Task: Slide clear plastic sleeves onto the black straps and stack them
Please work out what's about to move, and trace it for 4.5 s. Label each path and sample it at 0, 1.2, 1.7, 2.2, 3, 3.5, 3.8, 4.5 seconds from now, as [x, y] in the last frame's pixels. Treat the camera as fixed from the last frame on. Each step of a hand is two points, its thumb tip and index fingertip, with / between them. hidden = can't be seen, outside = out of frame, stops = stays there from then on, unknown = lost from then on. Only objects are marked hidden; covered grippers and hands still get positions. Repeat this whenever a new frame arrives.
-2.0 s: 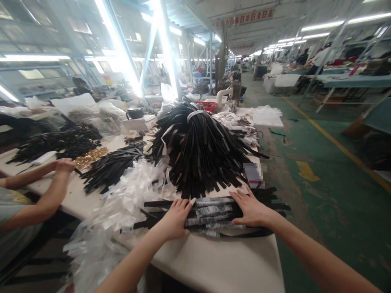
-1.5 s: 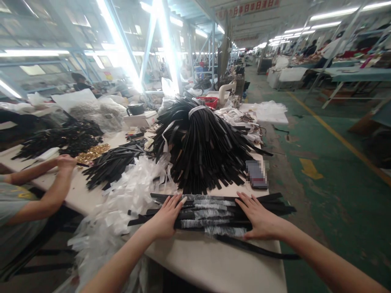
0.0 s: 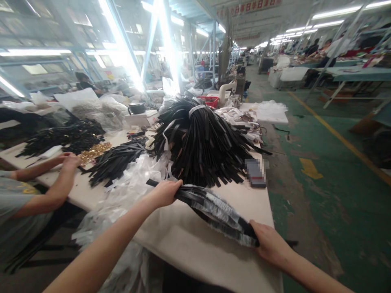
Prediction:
bundle of sleeved black straps: [215, 213] [88, 269] outside outside stops
clear plastic sleeve: hidden hidden hidden hidden hidden [142, 192] [146, 187] [163, 188]
left hand: [175, 194]/[180, 190] outside outside outside [90, 289]/[102, 267] [144, 198]/[143, 197] [145, 189]/[141, 188] [163, 190]/[159, 191]
right hand: [261, 245]/[250, 234] [45, 262]/[39, 266] outside outside [126, 252]/[134, 259] [127, 162]/[132, 159] [145, 169]/[142, 160] [168, 211]/[171, 216]

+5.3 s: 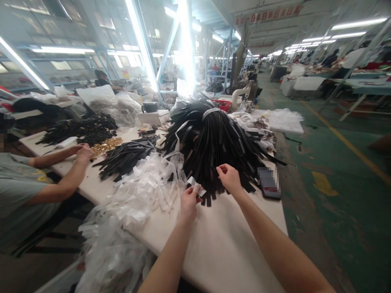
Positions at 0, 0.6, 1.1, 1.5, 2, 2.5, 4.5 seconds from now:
black strap: hidden [208, 163] [209, 203] [229, 257] [230, 266] [236, 270] [236, 266]
clear plastic sleeve: [189, 182] [187, 180] [187, 183] [185, 184] [191, 190] stops
left hand: [200, 184]/[201, 187] [198, 183]/[198, 186] [195, 184]/[197, 191] [199, 190]/[196, 188] [199, 192]/[200, 193] [199, 192]/[201, 196] [202, 194]/[202, 203]
right hand: [218, 168]/[218, 170] [210, 178]/[208, 176] [213, 216]/[210, 220] [207, 218]/[208, 222] [205, 197]/[205, 202] [211, 198]/[209, 214] [207, 203]/[204, 210]

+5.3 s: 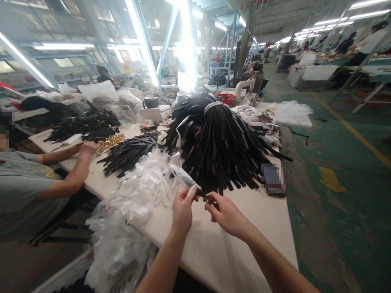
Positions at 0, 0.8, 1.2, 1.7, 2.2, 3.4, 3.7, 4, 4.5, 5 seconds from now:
black strap: [214, 205] [220, 235] [227, 263] [229, 248] [210, 210] [226, 214] [250, 223] [258, 221] [236, 207] [224, 197]
clear plastic sleeve: [179, 172] [175, 179] [167, 181] [180, 173] [177, 179] [193, 170] [208, 185] [219, 178] [213, 179] [218, 191]
left hand: [196, 188]/[199, 192] [195, 195]/[197, 198] [196, 188]/[207, 199] [206, 187]/[218, 197] [204, 191]/[215, 199] [217, 194]/[226, 201] [244, 211]/[257, 220] [255, 215]/[257, 204] [228, 196]/[235, 198] [218, 189]/[224, 190]
right hand: [205, 204]/[204, 209] [209, 207]/[207, 215] [209, 209]/[204, 220] [210, 205]/[207, 216] [210, 207]/[209, 219] [225, 217]/[225, 233] [246, 225]/[243, 239] [253, 225]/[246, 237] [237, 219]/[232, 231] [231, 213]/[229, 226]

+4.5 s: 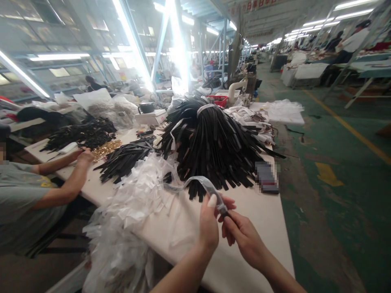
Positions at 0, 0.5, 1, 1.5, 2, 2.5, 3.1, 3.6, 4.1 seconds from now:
black strap: [220, 205] [212, 196] [209, 191] [199, 194] [199, 197] [236, 194] [235, 199] stops
clear plastic sleeve: [200, 180] [208, 192] [206, 190] [201, 196] [198, 208] [220, 199] [203, 205] stops
black strap: hidden hidden hidden hidden hidden hidden [223, 165] [215, 183] [211, 218]
left hand: [216, 196]/[224, 197] [209, 190]/[216, 191] [214, 194]/[217, 195] [203, 182]/[204, 184] [217, 186]/[220, 192] [217, 205]/[215, 210] [204, 207]/[206, 208] [182, 201]/[182, 200] [176, 176]/[175, 182]
right hand: [225, 218]/[222, 230] [221, 212]/[221, 225] [221, 210]/[221, 223] [223, 219]/[218, 214] [217, 176]/[212, 175] [274, 174]/[266, 179] [226, 185]/[228, 186] [218, 205]/[216, 206] [207, 264]/[208, 269]

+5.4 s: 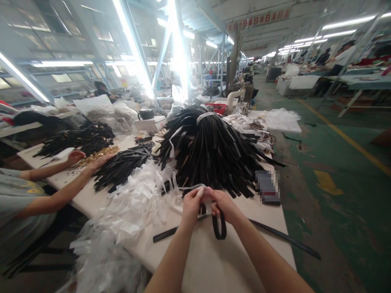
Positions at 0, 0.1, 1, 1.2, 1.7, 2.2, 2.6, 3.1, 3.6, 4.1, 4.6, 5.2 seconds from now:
black strap: [220, 236] [222, 233] [224, 214] [222, 205] [221, 191] [219, 191] [217, 184] [212, 173] [208, 186] [226, 250] [228, 234] [213, 198]
clear plastic sleeve: [186, 188] [193, 185] [184, 159] [186, 151] [197, 147] [198, 148] [181, 145] [175, 143] [169, 147] [164, 142] [165, 164] [178, 176]
left hand: [205, 188]/[207, 188] [199, 182]/[201, 182] [197, 162]/[199, 164] [200, 153]/[203, 156] [207, 148]/[210, 151] [208, 151]/[211, 154] [191, 146]/[193, 148] [192, 153]/[195, 155] [194, 166]/[198, 168] [174, 176]/[182, 177] [191, 180]/[191, 181] [198, 187]/[200, 189]
right hand: [210, 187]/[206, 196] [214, 183]/[208, 192] [208, 169]/[209, 176] [209, 160]/[206, 168] [211, 153]/[208, 161] [210, 155]/[208, 164] [206, 161]/[204, 167] [206, 164]/[205, 172] [203, 177]/[204, 189] [214, 237]/[211, 249] [199, 193]/[200, 198] [203, 192]/[205, 201]

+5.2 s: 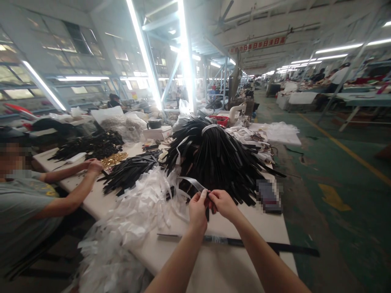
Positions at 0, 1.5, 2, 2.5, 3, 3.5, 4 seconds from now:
black strap: [216, 200] [213, 203] [216, 200] [212, 194] [207, 186] [203, 183] [202, 186]
clear plastic sleeve: [186, 179] [185, 183] [188, 179] [189, 176] [194, 175] [197, 182] [197, 184]
left hand: [204, 189]/[205, 191] [201, 189]/[208, 193] [207, 190]/[216, 194] [212, 190]/[219, 195] [213, 187]/[217, 184] [206, 184]/[213, 185] [209, 189]/[212, 190]
right hand: [208, 194]/[209, 203] [211, 202]/[212, 213] [216, 204]/[216, 217] [214, 199]/[211, 209] [217, 199]/[217, 211] stops

